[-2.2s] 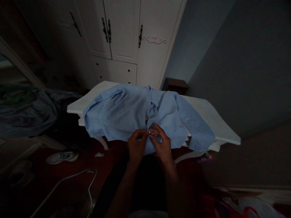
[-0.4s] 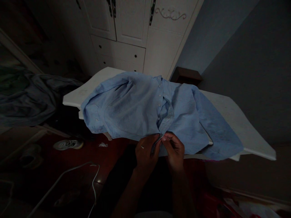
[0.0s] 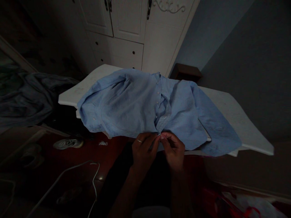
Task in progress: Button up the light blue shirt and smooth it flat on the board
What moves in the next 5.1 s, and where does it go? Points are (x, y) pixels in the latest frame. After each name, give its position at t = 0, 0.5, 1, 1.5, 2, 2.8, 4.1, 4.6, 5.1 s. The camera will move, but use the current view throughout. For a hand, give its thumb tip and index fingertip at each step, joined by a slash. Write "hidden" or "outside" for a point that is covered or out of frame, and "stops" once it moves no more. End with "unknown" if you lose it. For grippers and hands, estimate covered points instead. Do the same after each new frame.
light blue button-up shirt: (158, 110) (159, 110) (159, 111) (160, 112) (161, 113) (160, 113) (158, 111) (158, 114) (152, 120)
left hand: (159, 138)/(159, 137) (156, 134)/(156, 135) (154, 130)/(157, 132) (156, 135)/(157, 135) (158, 139)/(158, 138) (156, 138)/(158, 138) (117, 131)/(106, 131) (109, 133)/(98, 131) unknown
right hand: (162, 136)/(159, 138) (161, 136)/(158, 136) (159, 134)/(156, 132) (159, 135)/(155, 135) (162, 137)/(161, 140) (162, 138)/(161, 143) (198, 148)/(203, 147) (191, 151)/(188, 147) (201, 153)/(197, 149)

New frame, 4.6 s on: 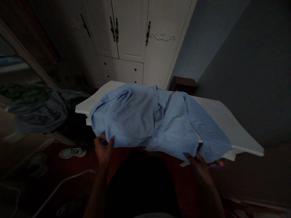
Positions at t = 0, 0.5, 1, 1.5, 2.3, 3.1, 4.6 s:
light blue button-up shirt: (156, 120) (151, 125) (151, 123) (152, 118) (154, 113) stops
right hand: (186, 152)/(185, 149) (193, 152)/(192, 151) (195, 152)/(195, 152) (199, 141)/(202, 133) (155, 123)/(150, 122) (156, 122)/(156, 124) (155, 121)/(153, 120)

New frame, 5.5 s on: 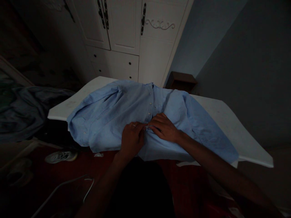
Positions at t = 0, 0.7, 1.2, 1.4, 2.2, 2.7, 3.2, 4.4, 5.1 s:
left hand: (144, 128)/(148, 126) (144, 130)/(148, 125) (145, 129)/(144, 125) (145, 129)/(145, 127) (145, 131)/(145, 133) (144, 131)/(143, 134) (143, 130)/(142, 132) (144, 130)/(144, 129) (143, 128)/(145, 130)

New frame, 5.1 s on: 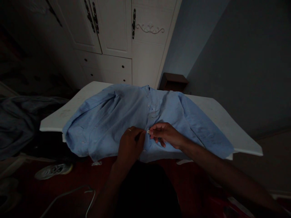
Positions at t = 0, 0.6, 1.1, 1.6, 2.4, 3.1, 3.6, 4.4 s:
left hand: (145, 132)/(146, 133) (125, 140)/(120, 124) (118, 142)/(107, 122) (76, 135)/(75, 134) (83, 141)/(81, 141) (84, 128)/(87, 130) (148, 119)/(148, 118) (145, 116)/(147, 116)
right hand: (148, 134)/(150, 134) (172, 146)/(173, 128) (186, 150)/(187, 135) (195, 138)/(191, 128) unknown

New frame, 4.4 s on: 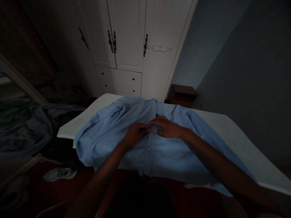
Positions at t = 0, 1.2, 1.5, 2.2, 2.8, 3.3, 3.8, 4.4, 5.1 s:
left hand: (150, 131)/(152, 131) (150, 131)/(150, 132) (150, 131)/(150, 132) (150, 131)/(151, 131) (151, 133)/(150, 122) (151, 132)/(149, 123) (150, 130)/(149, 123) (151, 130)/(150, 124) (150, 128)/(151, 128)
right hand: (158, 131)/(147, 127) (155, 133)/(153, 133) (155, 132)/(154, 132) (154, 132)/(153, 131) (153, 132)/(150, 128) (153, 130)/(151, 126) (155, 128)/(155, 129) (153, 131)/(153, 131) (153, 132)/(154, 133)

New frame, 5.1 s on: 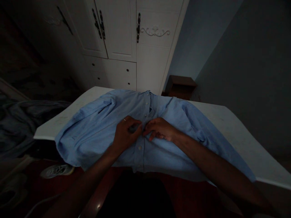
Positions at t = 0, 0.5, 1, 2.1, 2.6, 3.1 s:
light blue button-up shirt: (143, 130) (143, 130) (143, 131) (143, 133) (143, 135) (144, 138)
left hand: (141, 125)/(142, 125) (143, 127)/(142, 129) (142, 127)/(141, 129) (124, 129)/(122, 118) (122, 129)/(120, 117) (144, 160)/(143, 138)
right hand: (145, 129)/(145, 130) (146, 131)/(145, 131) (145, 130)/(145, 130) (160, 146)/(159, 129) (174, 149)/(170, 132) (168, 141)/(167, 127)

